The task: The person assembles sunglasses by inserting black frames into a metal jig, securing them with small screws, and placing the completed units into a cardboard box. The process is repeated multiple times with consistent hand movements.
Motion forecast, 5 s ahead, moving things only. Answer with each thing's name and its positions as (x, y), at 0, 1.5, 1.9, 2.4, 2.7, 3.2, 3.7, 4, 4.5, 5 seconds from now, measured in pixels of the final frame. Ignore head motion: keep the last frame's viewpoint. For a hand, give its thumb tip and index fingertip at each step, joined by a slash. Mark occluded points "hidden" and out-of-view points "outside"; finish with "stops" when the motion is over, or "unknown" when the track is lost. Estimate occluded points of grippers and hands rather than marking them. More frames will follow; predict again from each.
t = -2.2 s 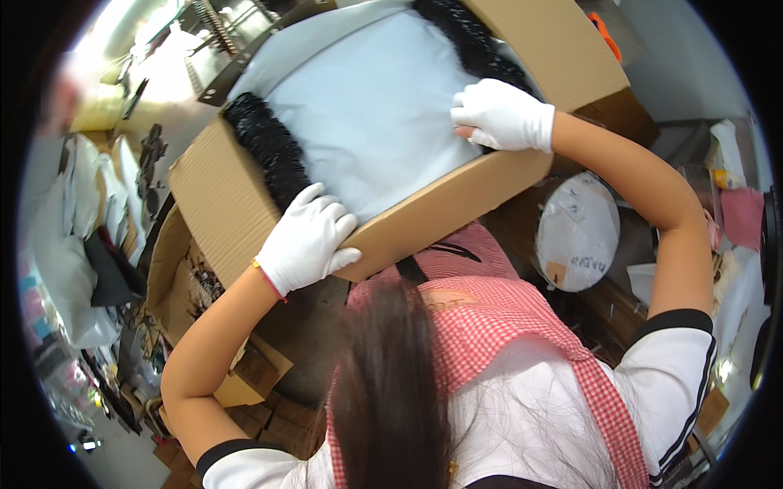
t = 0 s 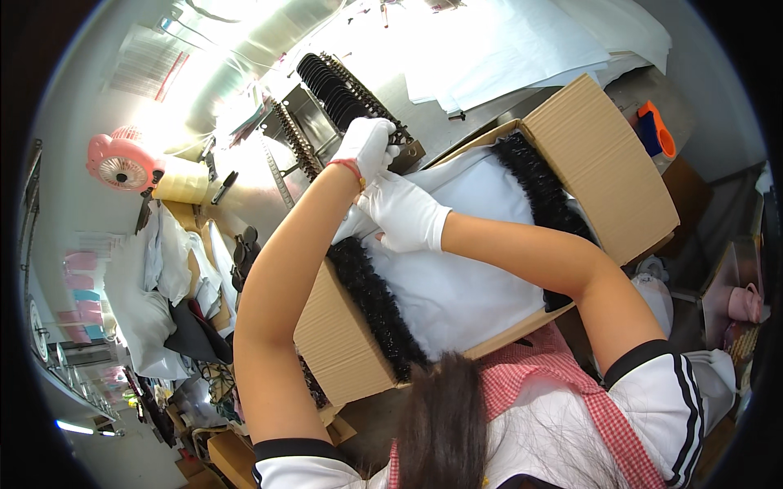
stack of dark lenses: (389, 134) (358, 157) (362, 146) (349, 158) (353, 139) (333, 155) (342, 171) (361, 230) (400, 315) (399, 323)
left hand: (387, 144)/(381, 147) (352, 146)/(347, 145) (322, 122)/(322, 116) (353, 83)/(341, 89) (322, 100)/(311, 94) (325, 124)/(334, 125) (317, 139)/(364, 144) (318, 205)/(373, 179) (375, 281)/(415, 258) (373, 298)/(408, 284)
right hand: (382, 234)/(357, 193) (351, 186)/(346, 126) (344, 162)/(350, 126) (345, 177)/(345, 143) (344, 153)/(342, 111) (322, 182)/(322, 111) (337, 189)/(328, 141) (370, 239)/(320, 184) (383, 320)/(334, 257) (399, 316)/(365, 284)

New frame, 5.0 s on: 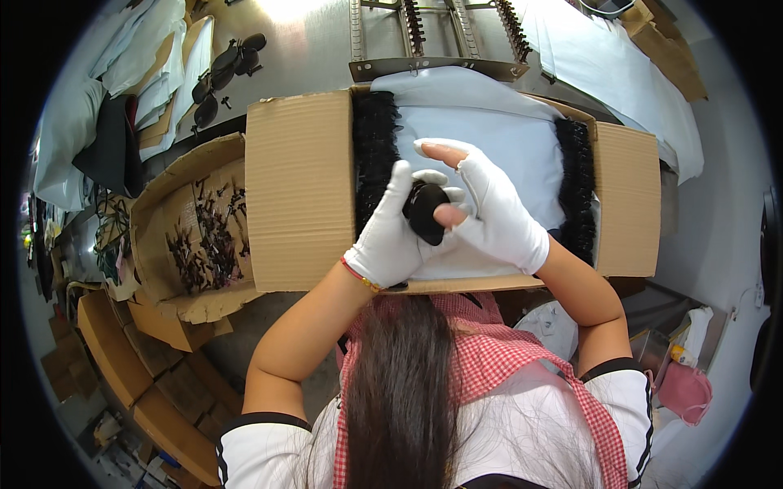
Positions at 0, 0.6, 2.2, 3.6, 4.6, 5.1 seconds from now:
stack of dark lenses: (426, 211) (356, 262) (423, 277) hidden (440, 266) (440, 266)
small bunch of dark lenses: outside outside hidden outside (447, 255) hidden
left hand: (409, 167)/(449, 176) (361, 250)/(387, 254) (411, 294)/(415, 258) outside (430, 273)/(419, 260) (442, 260)/(436, 259)
right hand: (434, 203)/(426, 144) (346, 222)/(332, 214) (444, 290)/(439, 261) (447, 47)/(441, 21) (447, 30)/(448, 27) (444, 32)/(446, 29)

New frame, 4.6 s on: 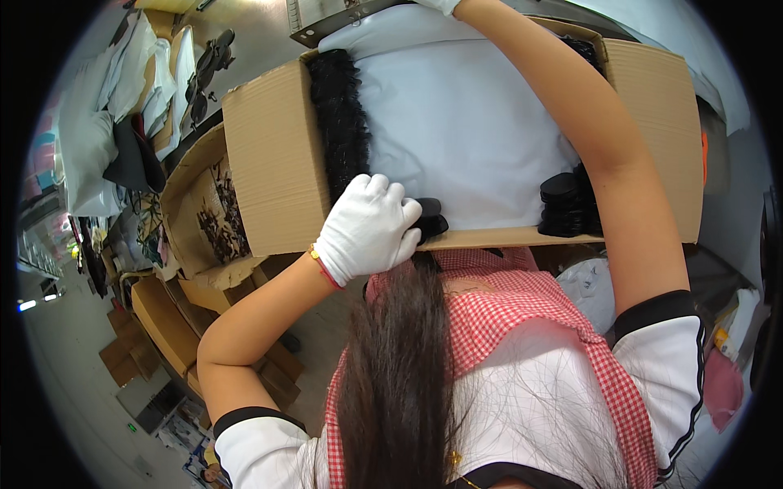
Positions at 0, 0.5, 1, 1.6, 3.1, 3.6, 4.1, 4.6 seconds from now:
metal lens rack: (343, 15) (343, 15) outside outside (240, 6) (211, 93) (239, 148) (236, 172)
thin metal rod: hidden hidden hidden hidden hidden hidden (256, 212) (621, 10)
left hand: (413, 228)/(399, 215) (433, 213)/(428, 212) (438, 219)/(431, 210) (437, 195)/(426, 159) (179, 73)/(128, 116) (140, 197)/(93, 203) (173, 233)/(134, 216) (169, 228)/(144, 196)

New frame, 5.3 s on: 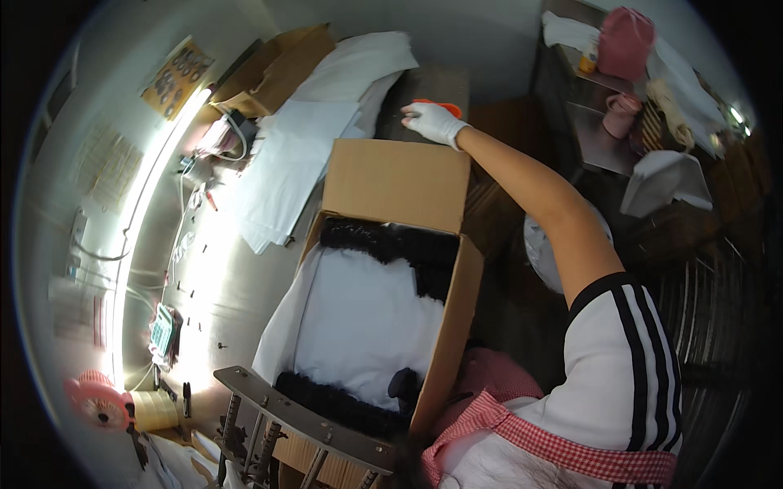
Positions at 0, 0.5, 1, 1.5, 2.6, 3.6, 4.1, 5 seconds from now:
metal lens rack: (294, 440) (484, 334) (620, 383) (732, 267) hidden hidden hidden hidden
metal lens rack: hidden hidden hidden hidden hidden (671, 293) (386, 364) (175, 318)
left hand: outside/(227, 460) (444, 388)/(494, 357) (444, 371)/(459, 346) (447, 369)/(457, 343) (453, 368)/(462, 349) (361, 340)/(354, 341) outside/(253, 475) (110, 341)/(118, 339)
right hand: (398, 119)/(406, 106) (473, 397)/(464, 371) (624, 395)/(626, 382) (735, 262)/(742, 254) unknown

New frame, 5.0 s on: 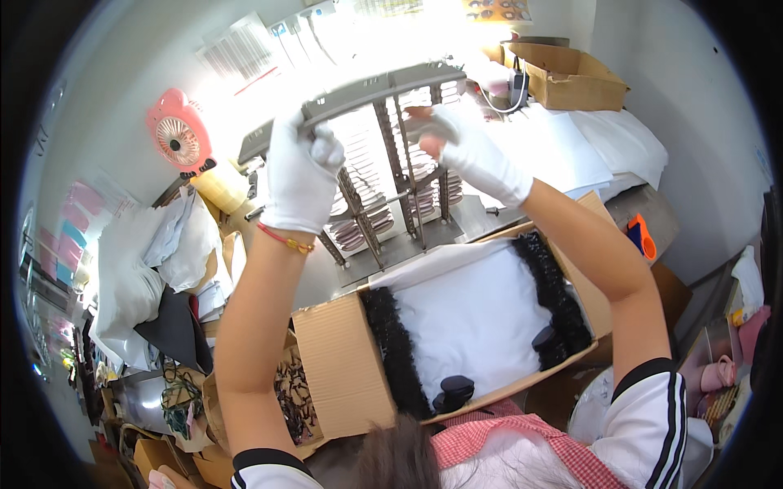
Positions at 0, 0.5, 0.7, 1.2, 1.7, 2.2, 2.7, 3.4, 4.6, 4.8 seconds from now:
metal lens rack: (373, 165) (363, 155) (370, 187) (384, 198) stops
stack of dark lenses: hidden hidden (449, 133) (449, 133) (455, 196) (446, 247) (440, 234) (435, 247) (431, 233) (437, 234)
left hand: (296, 112)/(308, 120) (302, 162)/(316, 165) (338, 235)/(354, 236) (436, 260)/(424, 231) (433, 265)/(424, 231) (424, 230)/(439, 221) (441, 232)/(438, 223) (421, 222)/(429, 216) (441, 236)/(444, 229) (414, 217)/(424, 209)
right hand: (418, 136)/(408, 111) (426, 91)/(395, 102) (440, 205)/(424, 193) (466, 213)/(467, 192) (459, 206)/(446, 179) (456, 235)/(443, 212) (440, 178)/(430, 155) (446, 183)/(434, 164) (426, 150)/(418, 138) (435, 192)/(423, 173)

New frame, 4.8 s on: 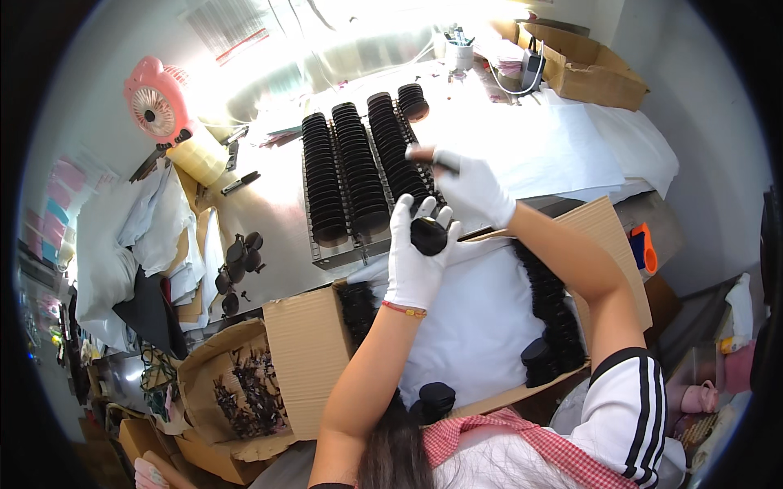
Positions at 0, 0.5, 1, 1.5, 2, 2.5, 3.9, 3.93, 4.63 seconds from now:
stack of dark lenses: (428, 236) (429, 236) (430, 239) (413, 225) (433, 272) (432, 281) (524, 340) stops
left hand: (402, 207)/(415, 197) (442, 234)/(435, 222) (442, 239)/(440, 225) (393, 208)/(393, 199) (410, 266)/(421, 239) (433, 266)/(422, 245) (396, 279)/(384, 258) (359, 259)/(341, 245) (326, 239)/(319, 227)
right hand: (430, 178)/(418, 155) (412, 114)/(423, 91) (416, 124)/(401, 106) (411, 214)/(389, 187) (405, 109)/(404, 99) (429, 117)/(416, 103) (436, 269)/(427, 229) (410, 257)/(405, 214) (370, 223)/(362, 189)

